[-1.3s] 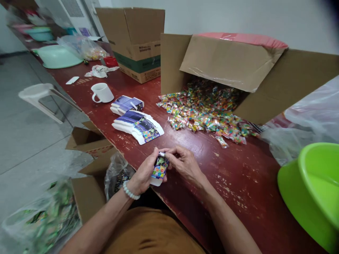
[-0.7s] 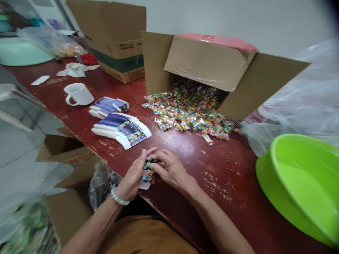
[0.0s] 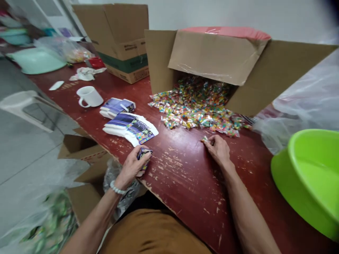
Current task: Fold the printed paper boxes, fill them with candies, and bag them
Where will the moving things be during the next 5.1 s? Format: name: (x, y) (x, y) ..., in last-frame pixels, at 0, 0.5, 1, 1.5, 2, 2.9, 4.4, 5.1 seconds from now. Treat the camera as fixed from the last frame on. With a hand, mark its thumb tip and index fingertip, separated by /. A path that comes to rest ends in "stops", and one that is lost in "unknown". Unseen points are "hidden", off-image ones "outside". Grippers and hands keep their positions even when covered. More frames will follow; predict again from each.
purple printed paper box: (155, 158) (151, 156) (165, 177) (164, 175) (162, 174) hidden hidden hidden
purple printed paper box: (142, 131) (142, 131) (142, 131) (142, 131) (142, 131) (142, 131) (152, 173) (161, 163)
small clear candy packet: (207, 141) (162, 166) hidden hidden hidden hidden hidden hidden
right hand: (202, 141)/(206, 142) (168, 163)/(166, 164) (172, 161)/(169, 160) (171, 163)/(169, 162) (167, 161)/(165, 162) (165, 163)/(166, 155) (158, 166)/(159, 150) (167, 155)/(167, 149)

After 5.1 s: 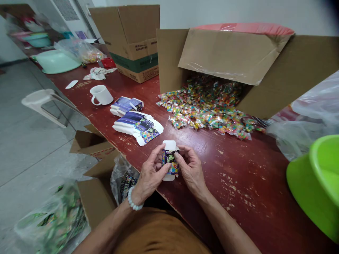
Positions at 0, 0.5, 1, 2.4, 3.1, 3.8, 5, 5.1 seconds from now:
purple printed paper box: (170, 162) (170, 170) (168, 172) (158, 166) (172, 165) (185, 175) (175, 172) (174, 171)
bunch of wrapped candies: (239, 127) (239, 127) (239, 127) (233, 125) (210, 146) stops
left hand: (172, 165)/(165, 146) (173, 161)/(169, 152) (166, 149)/(179, 154) (157, 169)/(156, 159) (178, 168)/(177, 158) (196, 178)/(193, 167) (178, 153)/(184, 156) (174, 150)/(185, 154)
right hand: (177, 154)/(177, 147) (174, 157)/(175, 153) (172, 158)/(170, 158) (237, 118)/(241, 118) (225, 131)/(219, 133) (189, 145)/(178, 144) (180, 155)/(177, 155) (180, 158)/(178, 160)

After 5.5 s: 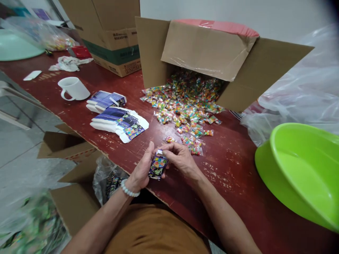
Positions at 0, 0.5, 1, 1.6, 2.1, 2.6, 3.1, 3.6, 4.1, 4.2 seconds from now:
purple printed paper box: (158, 165) (125, 162) hidden hidden hidden hidden hidden hidden hidden hidden
purple printed paper box: (132, 126) (132, 126) (132, 126) (131, 127) (145, 175) (147, 167) (157, 158) (155, 166) (152, 165) (153, 163)
left hand: (154, 142)/(171, 149) (124, 148)/(134, 144) (125, 140)/(119, 130) (131, 134)/(126, 132) (147, 186)/(161, 183) (159, 171)/(160, 169) (158, 159)/(152, 142) (158, 155)/(156, 149) (151, 147)/(161, 152) (151, 148)/(161, 152)
right hand: (161, 152)/(160, 154) (152, 168)/(154, 147) (159, 162)/(157, 156) (160, 159)/(158, 155) (154, 158)/(151, 150) (154, 161)/(151, 156) (163, 150)/(165, 144) (160, 151)/(161, 149) (156, 152)/(157, 153) (155, 151)/(156, 151)

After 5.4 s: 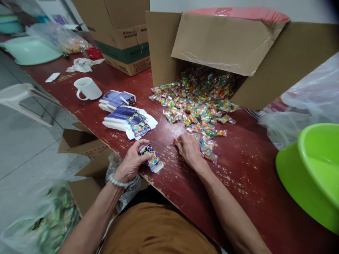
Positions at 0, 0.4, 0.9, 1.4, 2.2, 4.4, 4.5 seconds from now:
purple printed paper box: (150, 157) (153, 154) (162, 164) (157, 164) (156, 168) (105, 173) hidden
small clear candy packet: (176, 142) (166, 152) hidden hidden hidden hidden hidden
left hand: (155, 153)/(149, 143) (152, 154)/(146, 147) (169, 171)/(172, 155) (161, 149)/(167, 151) (158, 146)/(168, 149) (109, 167)/(103, 159) (112, 160)/(106, 150)
right hand: (176, 143)/(177, 143) (168, 151)/(167, 151) (168, 153)/(166, 154) (164, 152)/(164, 145) (159, 160)/(160, 158) (135, 164)/(135, 142) (147, 154)/(145, 140)

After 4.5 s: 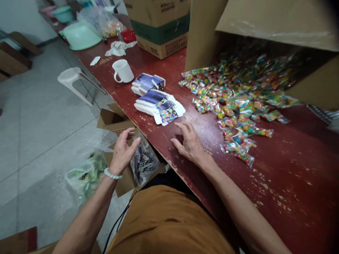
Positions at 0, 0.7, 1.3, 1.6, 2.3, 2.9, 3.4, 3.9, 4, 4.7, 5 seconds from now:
purple printed paper box: (167, 110) (171, 123) (182, 150) (181, 144) (186, 152) (183, 154) (184, 154) (187, 143) (184, 148) (192, 152) (197, 156)
small clear candy packet: hidden hidden hidden hidden hidden (235, 146) (235, 146) (233, 144) (232, 144) (219, 141) hidden
left hand: (141, 138)/(137, 129) (170, 125)/(163, 125) (190, 164)/(191, 163) (194, 153)/(191, 152) (187, 142)/(186, 142) (181, 132)/(193, 137) (185, 132)/(192, 134) (190, 138)/(182, 131) (186, 144)/(181, 132) (200, 165)/(201, 151) (209, 169)/(208, 156)
right hand: (174, 139)/(174, 124) (186, 128)/(190, 119) (183, 149)/(189, 121) (188, 140)/(187, 137) (193, 140)/(194, 134) (188, 141)/(188, 142) (188, 145)/(185, 144) (234, 143)/(241, 140) (231, 145)/(236, 145) (216, 143)/(216, 140) (206, 151)/(198, 146)

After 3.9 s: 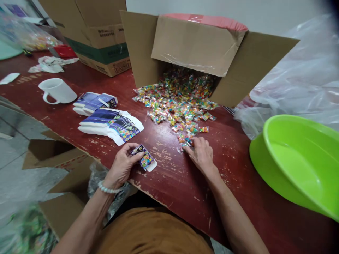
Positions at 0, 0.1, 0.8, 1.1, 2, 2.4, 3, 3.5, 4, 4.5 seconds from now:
purple printed paper box: (144, 158) (143, 164) (146, 167) (150, 170) (147, 172) (144, 175) (138, 175) hidden hidden hidden
purple printed paper box: (125, 128) (125, 128) (125, 128) (125, 128) (125, 128) (125, 128) (125, 128) (125, 128) (123, 129) (140, 168)
small clear candy packet: (185, 147) (184, 147) (162, 151) hidden hidden hidden hidden hidden hidden hidden
left hand: (145, 153)/(139, 147) (143, 160)/(138, 148) (155, 177)/(158, 162) (163, 178)/(162, 165) (150, 157)/(159, 162) (143, 149)/(158, 158) (144, 154)/(155, 150) (78, 164)/(80, 157) (125, 136)/(118, 132) (140, 182)/(147, 173)
right hand: (186, 146)/(191, 141) (184, 148)/(188, 146) (165, 152)/(165, 149) (157, 161)/(149, 159) (156, 157)/(152, 154) (151, 162)/(148, 164) (141, 172)/(141, 162) (149, 169)/(149, 157) (151, 168)/(149, 164) (150, 156)/(150, 152)

